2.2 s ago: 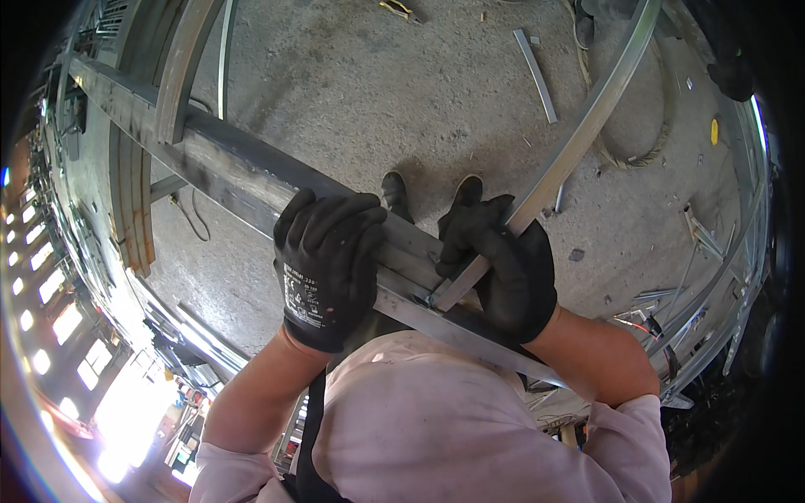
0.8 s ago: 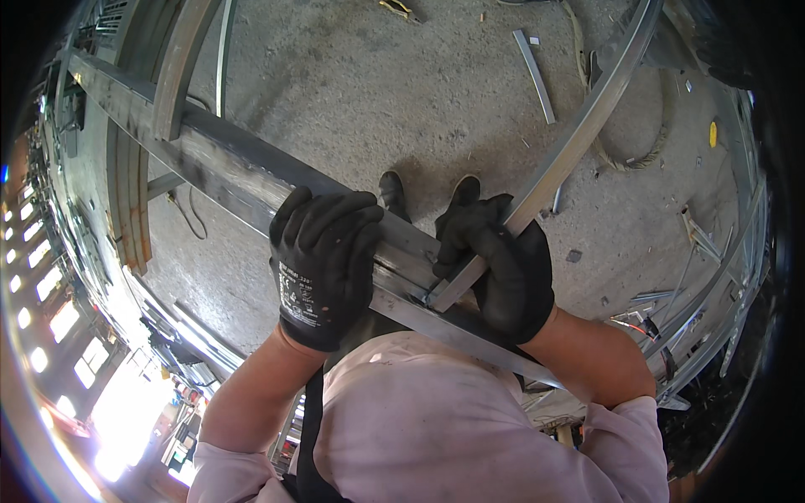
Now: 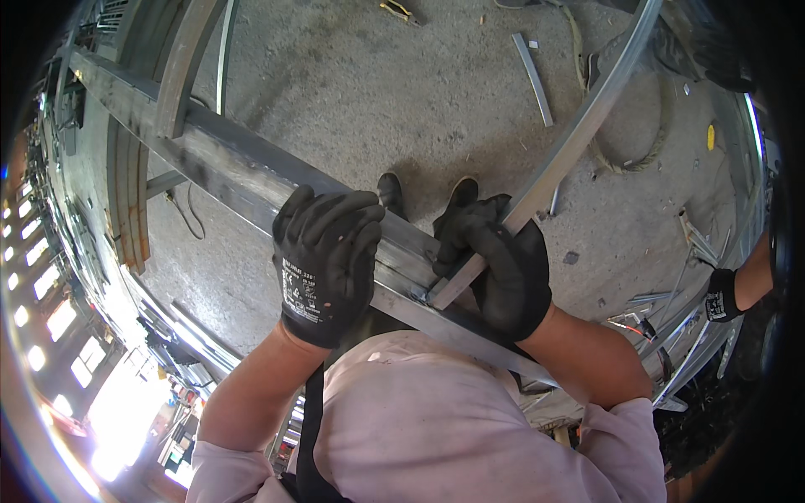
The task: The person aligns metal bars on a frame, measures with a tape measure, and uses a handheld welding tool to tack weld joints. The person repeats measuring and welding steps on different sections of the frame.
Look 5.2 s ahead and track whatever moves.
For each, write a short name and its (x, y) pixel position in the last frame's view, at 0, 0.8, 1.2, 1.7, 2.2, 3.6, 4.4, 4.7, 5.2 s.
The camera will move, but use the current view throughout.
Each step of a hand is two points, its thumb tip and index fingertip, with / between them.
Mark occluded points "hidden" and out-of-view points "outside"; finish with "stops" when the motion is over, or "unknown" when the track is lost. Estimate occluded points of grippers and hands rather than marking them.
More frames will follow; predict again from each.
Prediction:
square metal crossbar tube: (585, 127) (624, 115) (617, 107) (613, 88) (598, 81) (580, 97) stops
handheld silver welding gun: hidden hidden hidden hidden hidden (663, 356) (701, 374) (689, 471) hidden
left hand: (372, 232)/(376, 218) (371, 215)/(376, 201) (371, 207)/(371, 194) (380, 229)/(372, 212) (385, 279)/(373, 262) (425, 338)/(413, 332) (470, 349)/(461, 342) (522, 381)/(517, 372) outside
right hand: (472, 224)/(455, 243) (463, 214)/(455, 225) (458, 200)/(451, 206) (444, 182)/(441, 186) (438, 175)/(432, 167) (687, 356)/(690, 354) (682, 394)/(684, 389) (650, 483)/(662, 478) outside

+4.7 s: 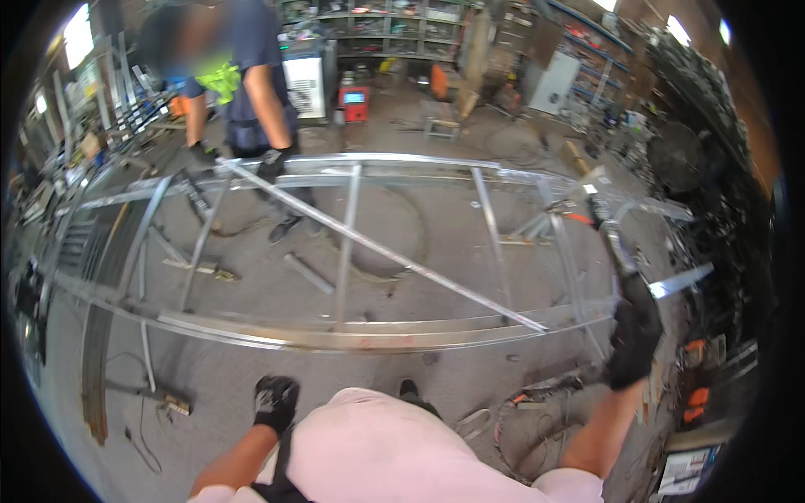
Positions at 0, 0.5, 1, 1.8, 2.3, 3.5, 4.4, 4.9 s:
handheld silver welding gun: (604, 220) (202, 273) (192, 278) (226, 267) (232, 287) (236, 293) stops
left hand: (297, 388)/(294, 388) (294, 373)/(358, 349) (292, 398)/(325, 371) (169, 292)/(172, 291) (211, 278)/(208, 287) (209, 274)/(208, 288) (209, 279)/(211, 286) (209, 281)/(213, 288)
right hand: (626, 308)/(631, 284) (465, 460)/(477, 409) (247, 313)/(247, 305) (225, 285)/(232, 288) (232, 303)/(240, 300) (238, 311)/(239, 297) (238, 317)/(236, 306) (240, 318)/(245, 309)

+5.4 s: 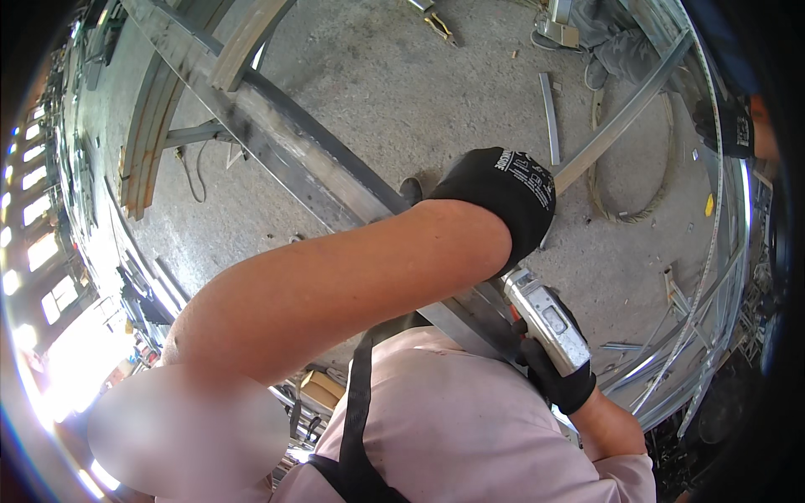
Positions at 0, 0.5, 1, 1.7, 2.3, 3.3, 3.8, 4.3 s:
square metal crossbar tube: (579, 165) (579, 166) (578, 168) (579, 170) (578, 169) (580, 170) (577, 173) (597, 148)
handheld silver welding gun: (546, 318) (543, 321) (539, 323) (539, 324) (538, 324) (539, 325) (538, 324) (526, 316)
left hand: (518, 219)/(510, 218) (532, 216)/(512, 212) (537, 214)/(511, 214) (536, 217)/(516, 215) (533, 217)/(517, 215) (544, 218)/(511, 215) (542, 221)/(510, 217) (536, 209)/(501, 204)

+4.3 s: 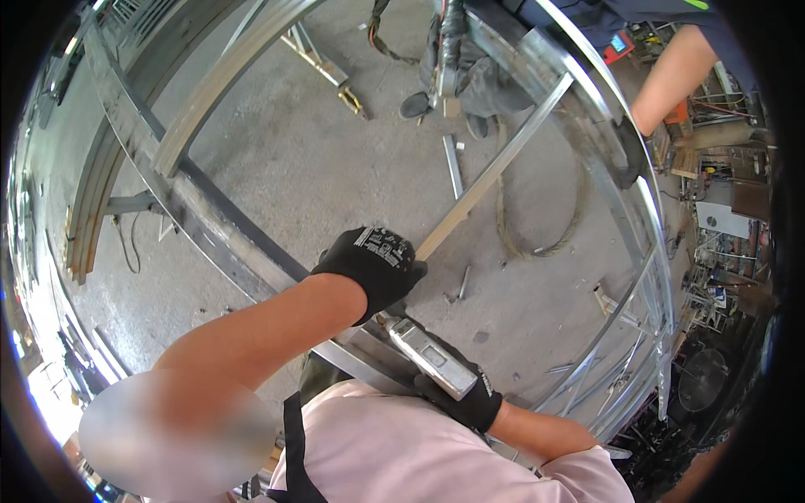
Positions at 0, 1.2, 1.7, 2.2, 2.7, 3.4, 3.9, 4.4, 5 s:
square metal crossbar tube: (462, 207) (446, 218) (439, 225) (429, 227) stops
handheld silver welding gun: (430, 356) (457, 366) (463, 370) (481, 373) (481, 373) (485, 371) (486, 369) (478, 375) (452, 388)
left hand: (418, 266)/(392, 266) (423, 264)/(393, 262) (426, 262)/(391, 265) (416, 260)/(377, 262) (417, 260)/(376, 260) (414, 259)/(374, 263) (413, 261)/(375, 262) (421, 259)/(380, 259) (416, 257)/(376, 255)
right hand: (418, 382)/(419, 354) (449, 393)/(442, 373) (453, 395)/(449, 372) (471, 395)/(466, 378) (469, 398)/(469, 368) (472, 395)/(469, 373) (475, 392)/(470, 373) (465, 405)/(464, 367) (457, 424)/(441, 390)

